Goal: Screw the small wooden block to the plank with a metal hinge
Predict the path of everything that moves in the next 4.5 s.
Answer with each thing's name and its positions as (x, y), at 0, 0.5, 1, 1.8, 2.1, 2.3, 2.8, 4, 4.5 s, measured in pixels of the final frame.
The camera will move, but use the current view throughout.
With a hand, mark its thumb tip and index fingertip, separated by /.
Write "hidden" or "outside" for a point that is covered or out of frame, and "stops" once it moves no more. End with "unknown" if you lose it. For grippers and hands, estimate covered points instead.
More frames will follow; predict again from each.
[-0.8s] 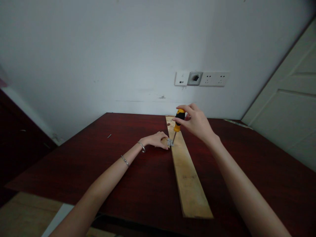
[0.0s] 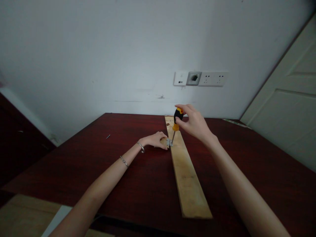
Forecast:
yellow and black screwdriver: (177, 124) (176, 124) (177, 124) (179, 121) (184, 118) (189, 117) (191, 117) stops
left hand: (167, 150)/(168, 141) (167, 150)/(168, 140) (167, 151)/(168, 140) (167, 151)/(169, 140) (168, 150)/(170, 137) (171, 145)/(171, 142) (174, 146)/(175, 148) (173, 145)/(171, 146) (173, 146)/(172, 146)
right hand: (176, 118)/(175, 107) (174, 119)/(173, 108) (174, 119)/(173, 108) (181, 115)/(180, 100) (186, 111)/(188, 95) (191, 108)/(194, 93) stops

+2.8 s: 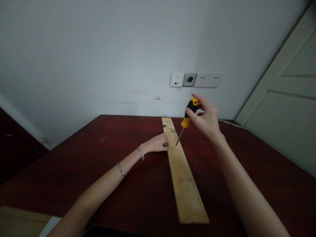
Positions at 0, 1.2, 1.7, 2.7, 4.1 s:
left hand: (171, 149)/(171, 150) (170, 147)/(168, 148) (169, 148)/(168, 148) (168, 147)/(168, 148) (110, 142)/(109, 142)
right hand: (188, 110)/(190, 95) (187, 110)/(190, 95) (189, 110)/(191, 95) (187, 111)/(189, 96) (185, 100)/(188, 95)

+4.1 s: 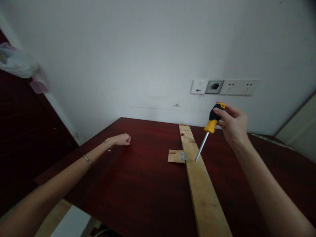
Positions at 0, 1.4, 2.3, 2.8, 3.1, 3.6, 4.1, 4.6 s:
yellow and black screwdriver: (211, 124) (213, 163) (212, 147) (195, 124) (189, 126) (186, 128) stops
left hand: (128, 144)/(127, 144) (168, 158)/(171, 142) (173, 166)/(174, 151) (173, 165)/(174, 151) stops
right hand: (213, 110)/(216, 105) (215, 152)/(214, 153) (218, 133)/(217, 131) (194, 117)/(201, 102) (189, 119)/(195, 105) (184, 123)/(189, 110) stops

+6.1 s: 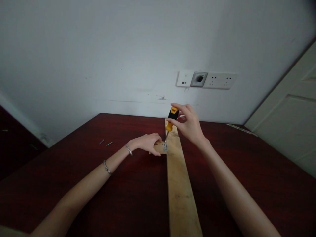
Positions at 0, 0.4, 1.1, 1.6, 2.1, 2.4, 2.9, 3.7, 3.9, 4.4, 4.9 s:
yellow and black screwdriver: (170, 124) (171, 125) (173, 123) (171, 124) (172, 124) (172, 123) (174, 120) (179, 120) (182, 122) (181, 132) (182, 141)
small wooden block with metal hinge: (159, 148) (160, 150) (162, 150) (160, 149) (161, 149) (161, 149) (160, 148) (159, 145) (158, 144) (158, 141) (157, 140)
left hand: (160, 157)/(160, 144) (161, 158)/(161, 144) (162, 159)/(163, 144) (161, 158)/(162, 144) (161, 158)/(161, 144) (161, 158)/(161, 144) (160, 158)/(161, 143) (160, 155)/(160, 141) (159, 154)/(161, 139) (159, 150)/(161, 136) (158, 149)/(161, 137)
right hand: (169, 119)/(171, 104) (169, 121)/(170, 108) (173, 118)/(175, 100) (169, 120)/(173, 103) (168, 120)/(171, 104) (172, 119)/(174, 101) (173, 116)/(179, 97) (179, 114)/(186, 94) (180, 114)/(186, 96) (177, 122)/(177, 112) (170, 132)/(171, 128)

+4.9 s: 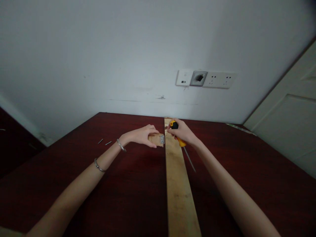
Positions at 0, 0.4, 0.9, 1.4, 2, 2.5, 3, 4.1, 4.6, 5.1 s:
yellow and black screwdriver: (181, 140) (171, 131) (170, 133) (170, 133) (169, 134) (170, 133) (170, 132) (191, 119) (181, 120) (178, 122)
small wooden block with metal hinge: (156, 140) (157, 141) (159, 143) stops
left hand: (156, 149)/(160, 136) (158, 150)/(162, 138) (159, 152)/(163, 139) stops
right hand: (169, 131)/(170, 127) (167, 136)/(165, 132) (167, 137)/(165, 134) (167, 139)/(166, 136) (167, 141)/(165, 136) (168, 139)/(166, 135) (168, 138)/(164, 133) (192, 107)/(198, 94) (180, 109)/(187, 95) (176, 114)/(182, 99)

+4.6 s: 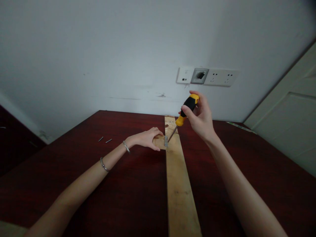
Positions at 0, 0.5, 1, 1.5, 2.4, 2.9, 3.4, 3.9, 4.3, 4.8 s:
yellow and black screwdriver: (182, 118) (179, 120) (178, 120) (176, 122) (171, 123) (173, 122) (171, 122) (171, 122) (172, 121) (174, 118)
right hand: (182, 107)/(188, 93) (177, 112)/(183, 96) (176, 112)/(182, 97) (172, 116)/(179, 99) (171, 120)/(172, 101) (174, 118)/(173, 99) (171, 119)/(171, 100) (170, 119)/(172, 101) (171, 118)/(174, 98) (173, 115)/(179, 92)

